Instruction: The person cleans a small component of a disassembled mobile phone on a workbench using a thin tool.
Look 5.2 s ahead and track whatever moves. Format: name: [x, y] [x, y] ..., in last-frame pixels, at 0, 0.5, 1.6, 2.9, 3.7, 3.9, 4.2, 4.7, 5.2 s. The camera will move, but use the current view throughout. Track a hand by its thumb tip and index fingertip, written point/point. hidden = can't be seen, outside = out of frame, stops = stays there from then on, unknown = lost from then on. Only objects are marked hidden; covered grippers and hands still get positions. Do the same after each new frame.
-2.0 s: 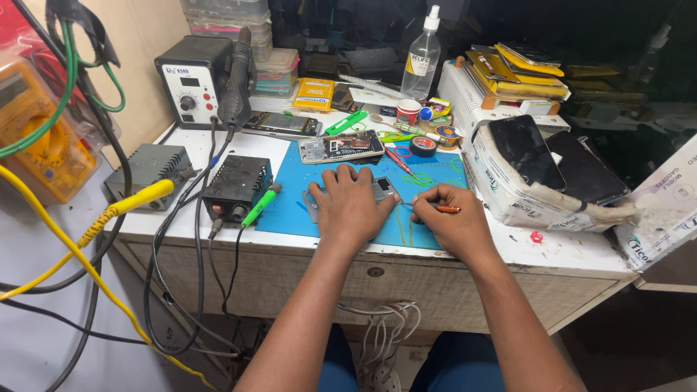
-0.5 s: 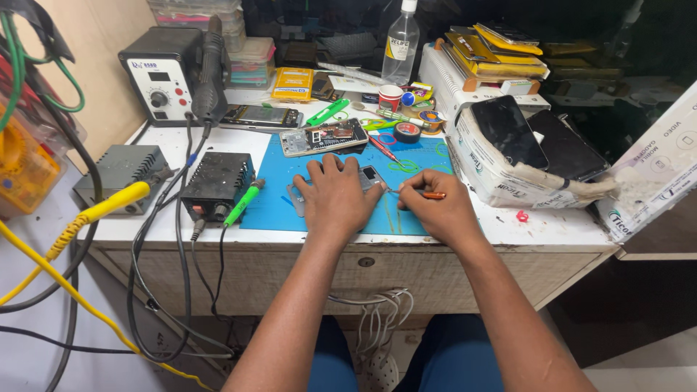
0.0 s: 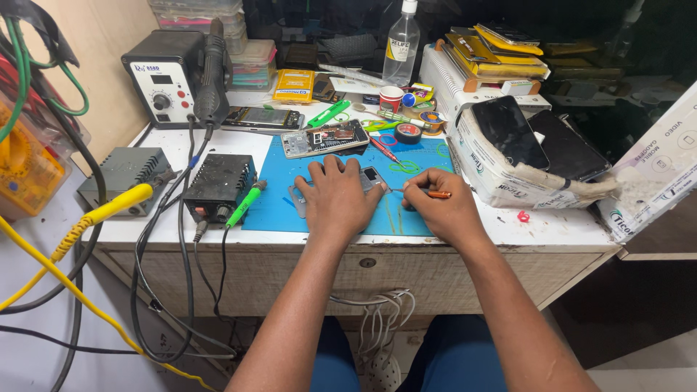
thin orange-handled precision tool: [425, 193] [422, 193] [421, 191] [443, 174] [472, 176] [482, 178] [476, 176] [431, 193] [431, 195]
left hand: [384, 189]/[352, 171] [383, 189]/[353, 171] [384, 188]/[353, 168] [379, 193]/[363, 175] [398, 190]/[390, 188] [408, 190]/[396, 187] [413, 175]/[415, 157] [388, 184]/[373, 174] [388, 185]/[373, 173]
right hand: [406, 186]/[407, 192] [406, 188]/[409, 194] [405, 187]/[406, 192] [423, 173]/[417, 162] [459, 166]/[454, 162] [469, 164]/[469, 162] [464, 165]/[455, 158] [412, 193]/[411, 193] [411, 194]/[411, 198]

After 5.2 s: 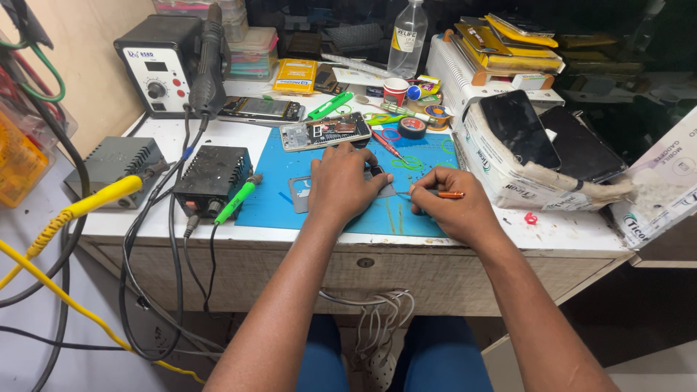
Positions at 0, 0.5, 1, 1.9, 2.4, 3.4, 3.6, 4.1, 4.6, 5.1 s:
thin orange-handled precision tool: [435, 194] [434, 194] [434, 193] [437, 191] [475, 180] [433, 196] stops
left hand: [390, 182]/[375, 169] [390, 181]/[374, 169] [390, 180]/[374, 169] [386, 184]/[395, 178] [403, 186]/[395, 183] [387, 185]/[372, 175] stops
right hand: [414, 192]/[414, 196] [414, 191]/[414, 195] [415, 192]/[415, 195] [418, 188]/[417, 191] [456, 162]/[451, 169] [414, 197]/[414, 196] stops

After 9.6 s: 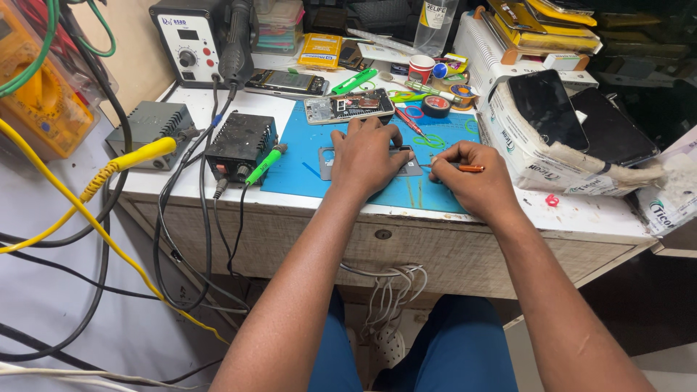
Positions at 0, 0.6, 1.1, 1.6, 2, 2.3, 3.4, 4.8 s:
thin orange-handled precision tool: [453, 167] [458, 165] [456, 166] [453, 166] [457, 167] [453, 168] [461, 155] [455, 150]
right hand: [435, 163]/[437, 166] [439, 161]/[439, 166] [438, 162]/[437, 166] [435, 162]/[435, 166] [437, 162]/[437, 167] [434, 164]/[435, 168] [444, 150]/[443, 141] [436, 149]/[434, 144]

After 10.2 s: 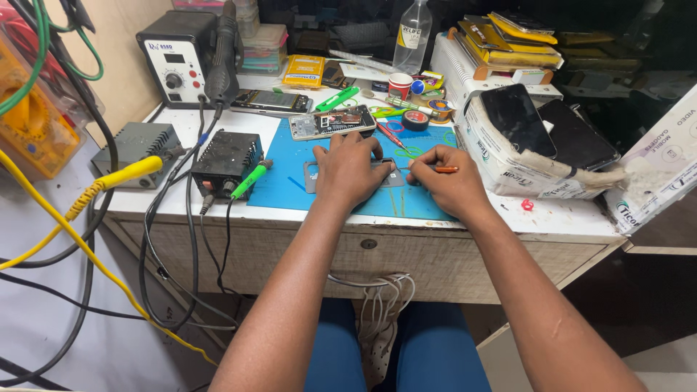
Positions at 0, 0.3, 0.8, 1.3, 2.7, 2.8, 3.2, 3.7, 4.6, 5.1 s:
thin orange-handled precision tool: [430, 169] [432, 170] [430, 170] [428, 170] [471, 148] [466, 163] [437, 182] [429, 175] stops
right hand: [412, 164]/[416, 169] [413, 164]/[415, 169] [411, 165]/[415, 171] [411, 166]/[415, 171] [451, 145]/[442, 137] [447, 162]/[445, 150] [415, 176]/[417, 178] [412, 169]/[413, 172] stops

